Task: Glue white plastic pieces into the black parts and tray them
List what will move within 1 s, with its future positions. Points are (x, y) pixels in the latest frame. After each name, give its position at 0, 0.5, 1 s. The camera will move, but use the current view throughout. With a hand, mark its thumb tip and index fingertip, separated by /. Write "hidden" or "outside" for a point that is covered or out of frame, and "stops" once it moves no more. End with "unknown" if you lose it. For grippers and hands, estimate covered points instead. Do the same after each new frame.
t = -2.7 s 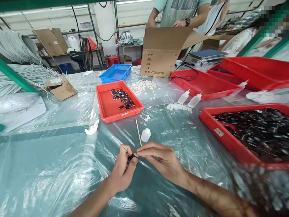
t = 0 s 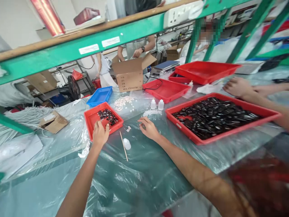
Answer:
right hand: (142, 124)/(138, 122) (173, 112)/(172, 119) (132, 157)/(129, 157)

